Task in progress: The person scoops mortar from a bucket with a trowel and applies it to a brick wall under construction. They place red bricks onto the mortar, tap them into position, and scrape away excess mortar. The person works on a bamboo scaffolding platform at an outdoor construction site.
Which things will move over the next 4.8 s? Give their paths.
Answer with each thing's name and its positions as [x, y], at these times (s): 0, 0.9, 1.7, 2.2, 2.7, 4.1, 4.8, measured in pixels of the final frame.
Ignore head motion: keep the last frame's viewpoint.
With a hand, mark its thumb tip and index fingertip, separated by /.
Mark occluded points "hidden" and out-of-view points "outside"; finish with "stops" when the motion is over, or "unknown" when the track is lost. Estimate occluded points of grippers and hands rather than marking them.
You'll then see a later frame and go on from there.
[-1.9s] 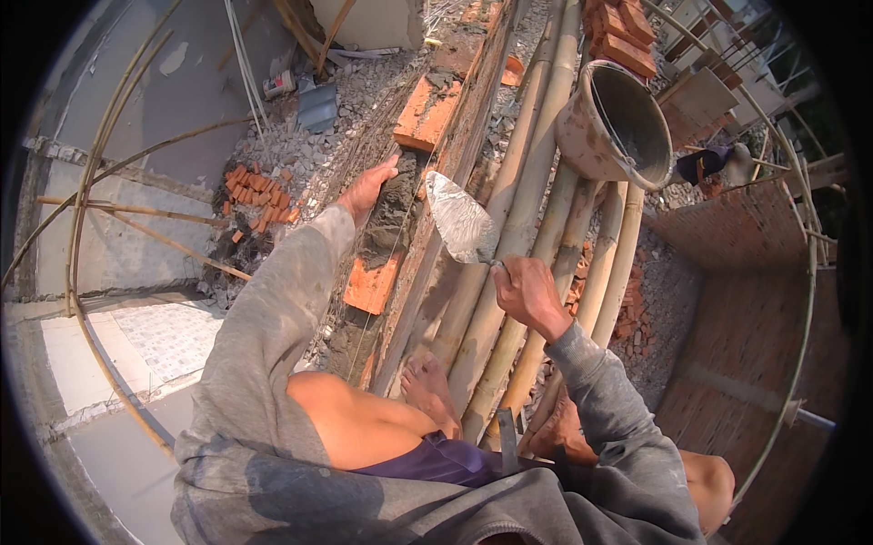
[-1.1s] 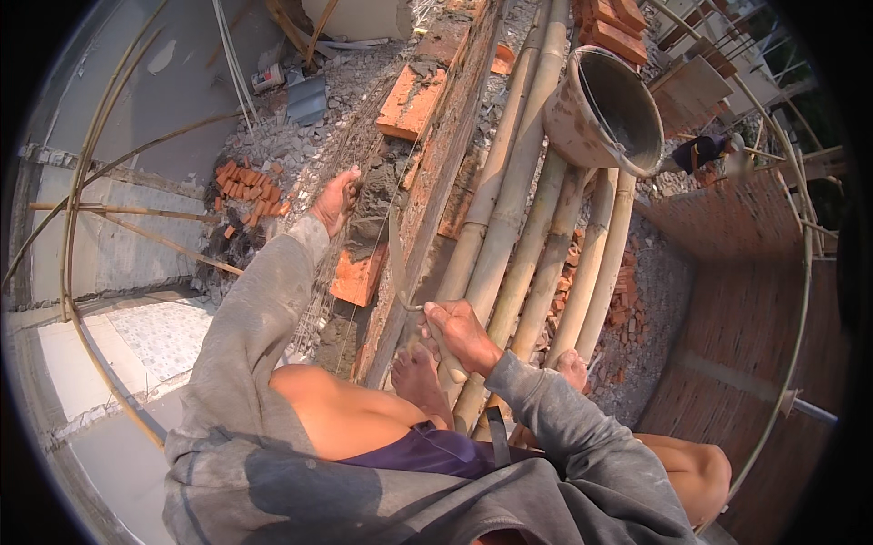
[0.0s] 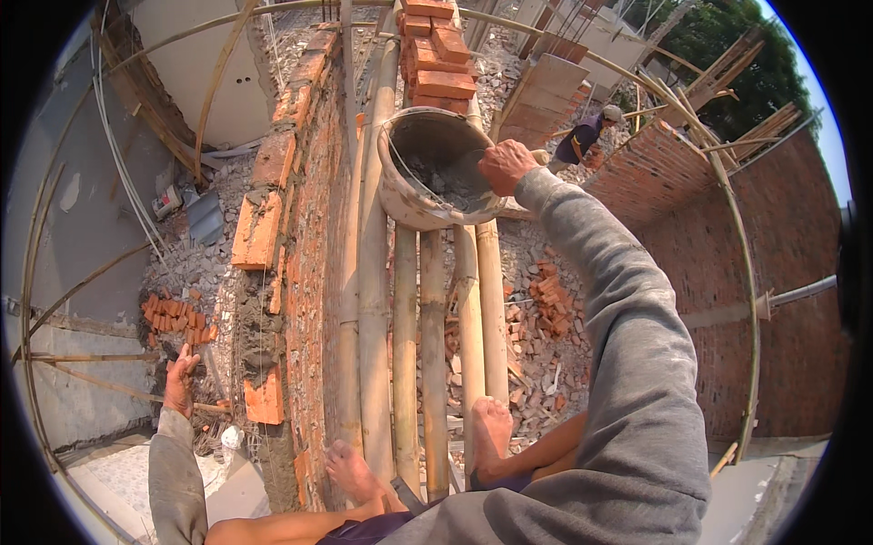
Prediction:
steel trowel with pale handle: [471, 172] [472, 195] [270, 289] [274, 298] [289, 372] [304, 295] [480, 143]
left hand: [182, 357]/[185, 344] [173, 337]/[177, 323] [210, 347]/[225, 334] [217, 347]/[236, 327] [231, 348]/[235, 323] [235, 352]/[240, 323] [216, 324]/[228, 305]
right hand: [495, 180]/[495, 176] [514, 197]/[518, 196] [314, 273]/[312, 255] [327, 319]/[322, 308] [298, 401]/[299, 416] [337, 303]/[347, 298] [513, 150]/[515, 147]

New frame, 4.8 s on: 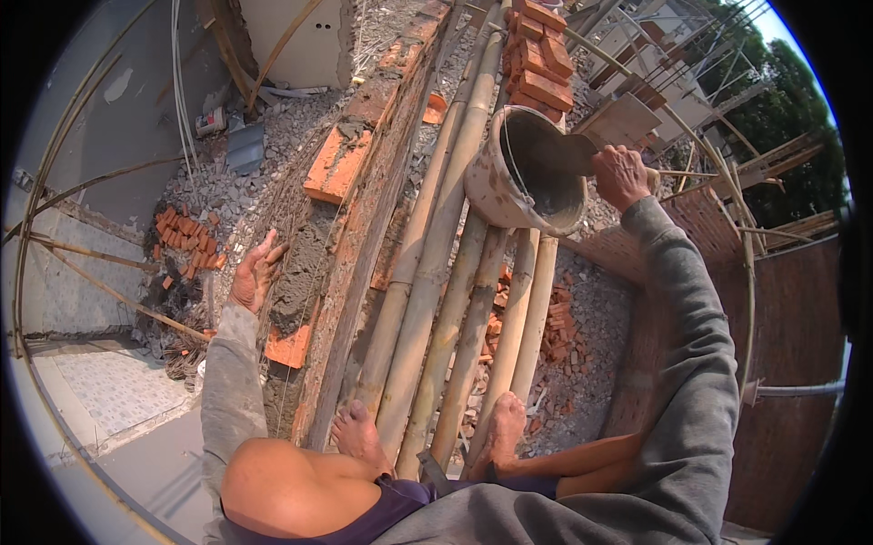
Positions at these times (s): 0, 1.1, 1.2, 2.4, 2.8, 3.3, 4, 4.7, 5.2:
steel trowel with pale handle: [576, 155] [558, 208] [558, 208] [410, 151] [369, 186] [566, 137] [547, 210] stops
left hand: [261, 245]/[273, 231] [272, 222]/[284, 209] [272, 221]/[284, 209] [287, 192]/[303, 186] [281, 190]/[302, 186] [331, 243]/[318, 210] [448, 267]/[439, 213] [452, 252]/[450, 217] [452, 255]/[450, 214]
right hand: [603, 171]/[604, 169] [591, 215]/[597, 209] [592, 214]/[598, 209] [475, 202]/[465, 183] [418, 238]/[413, 217] [583, 190]/[580, 190] [569, 159]/[573, 155] [534, 105]/[535, 78] [546, 84]/[563, 67]

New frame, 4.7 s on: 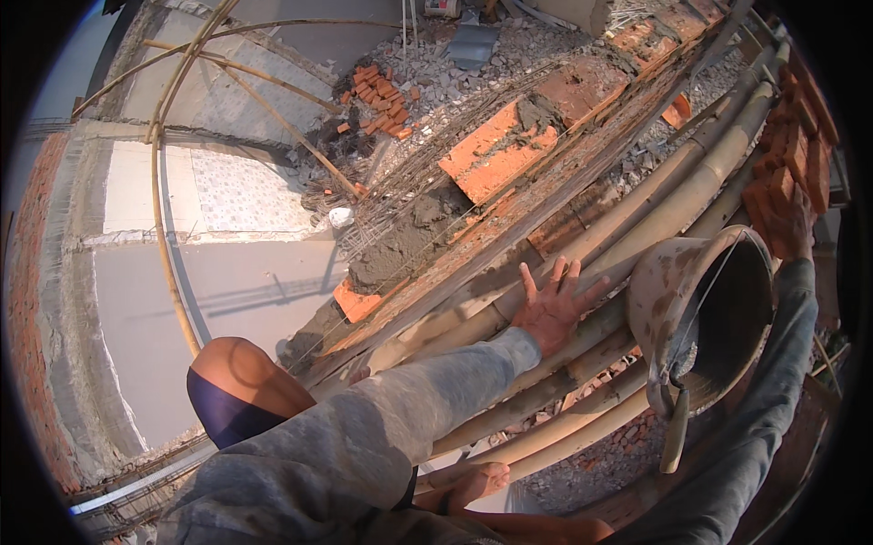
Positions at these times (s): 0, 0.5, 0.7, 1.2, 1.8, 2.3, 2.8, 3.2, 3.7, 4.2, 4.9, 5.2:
steel trowel with pale handle: [679, 381] [679, 381] [679, 381] [679, 381] [679, 381] [679, 381] [679, 381] [719, 437] [534, 403] [390, 268] [391, 232] [391, 246]
red brick: [777, 202] [789, 217] [805, 319] [503, 421] [391, 211] [412, 221] [414, 223] [415, 225] [417, 226] stops
left hand: [578, 313]/[603, 278] [576, 316]/[605, 275] [577, 311]/[604, 272] [493, 452]/[527, 330] [403, 228]/[403, 169] [431, 246]/[431, 188] [387, 238]/[398, 184] [355, 241]/[361, 190] [410, 255]/[406, 183] [414, 270]/[407, 213] [414, 267]/[415, 224] [408, 254]/[408, 208]
right hand: [771, 208]/[788, 177] [796, 205]/[821, 199] [810, 282]/[823, 243] [455, 458]/[514, 376] [539, 433]/[561, 417] [532, 435]/[548, 418] [680, 410]/[701, 403] [726, 464]/[714, 461] [563, 472]/[568, 447] [402, 342]/[429, 304] [389, 310]/[417, 274] [387, 318]/[419, 283]

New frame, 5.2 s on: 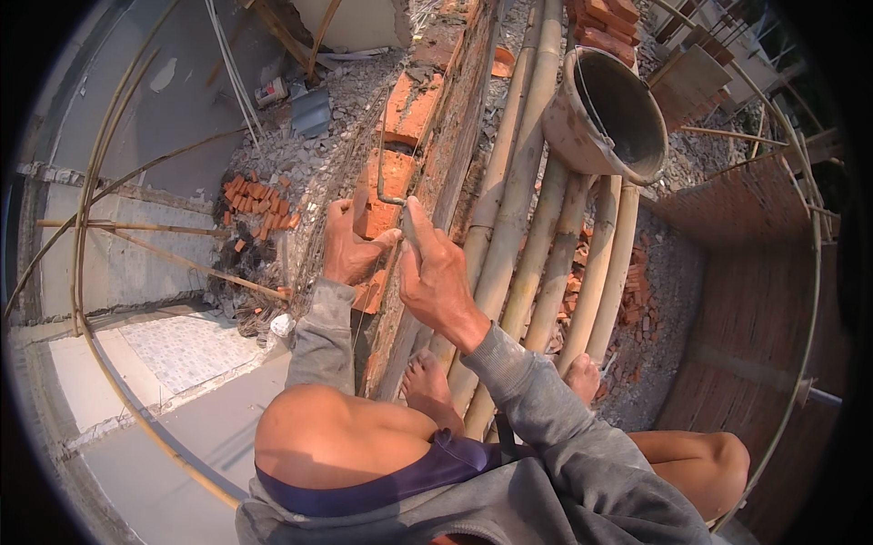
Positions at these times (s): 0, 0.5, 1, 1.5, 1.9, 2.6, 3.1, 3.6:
steel trowel with pale handle: [382, 177] [375, 170] [441, 184] [412, 287] [436, 216] [302, 245] [433, 94] [651, 91]
left hand: [385, 222]/[363, 191] [367, 176]/[370, 157] [373, 175]/[366, 154] [384, 182]/[372, 155] [318, 210]/[306, 190] [465, 213]/[437, 179] [463, 268]/[445, 227] [373, 208]/[353, 188]
right hand: [409, 248]/[418, 195] [396, 259]/[405, 204] [449, 252]/[466, 210] [450, 354]/[452, 317] [539, 253]/[542, 247] [345, 188]/[350, 190] [579, 82]/[566, 64] [698, 135]/[706, 138]

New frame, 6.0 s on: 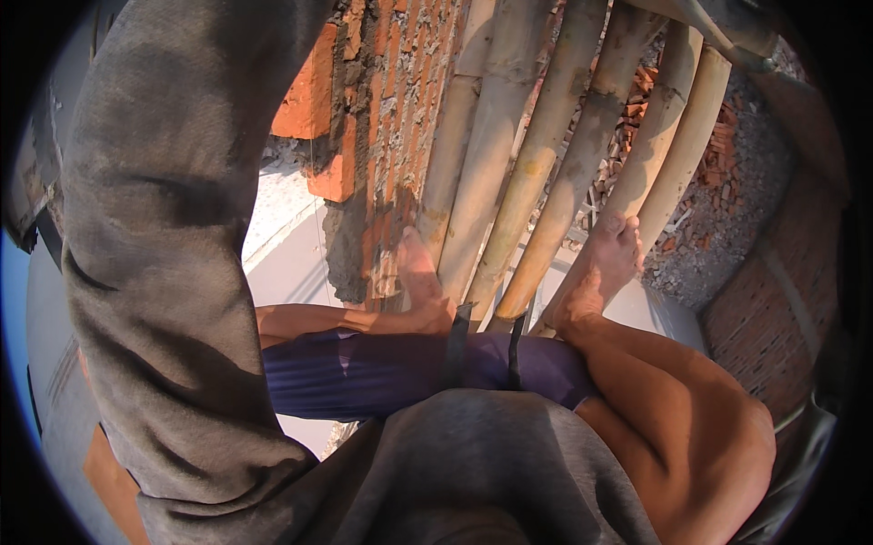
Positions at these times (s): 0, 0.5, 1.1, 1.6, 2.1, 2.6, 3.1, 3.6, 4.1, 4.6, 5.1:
steel trowel with pale handle: hidden [716, 6] hidden hidden outside outside outside [334, 11] outside hidden outside

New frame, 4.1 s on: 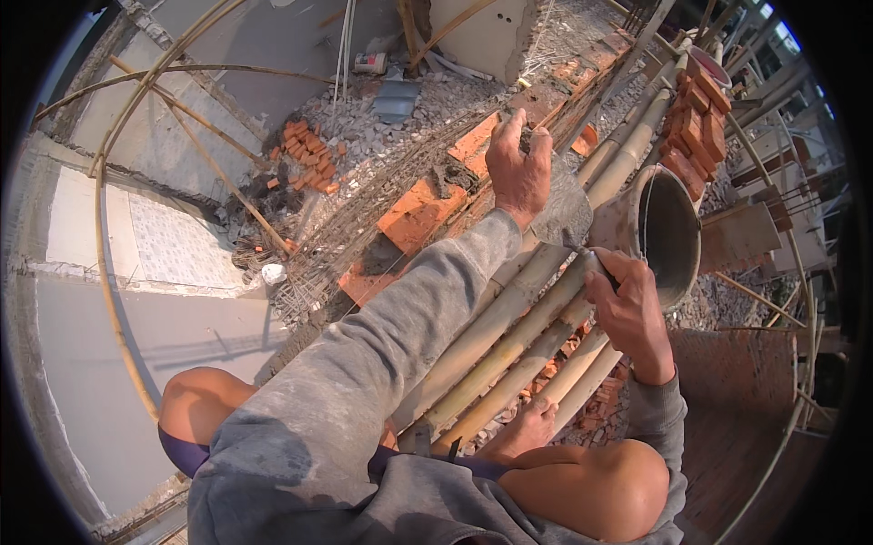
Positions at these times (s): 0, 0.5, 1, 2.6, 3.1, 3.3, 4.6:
steel trowel with pale handle: [565, 218] [676, 242] [488, 185] [711, 281] [688, 257] [662, 271] [673, 295]
left hand: [542, 131]/[519, 113] [500, 183]/[483, 145] [437, 134]/[432, 140] [548, 237]/[551, 201] [558, 319]/[564, 300] [557, 322]/[562, 303] [426, 140]/[427, 137]
right hand: [596, 277]/[593, 270] [677, 320]/[686, 292] [535, 227]/[534, 221] [727, 326]/[730, 326] [711, 278]/[714, 273] [692, 292]/[694, 280] [683, 344]/[689, 346]

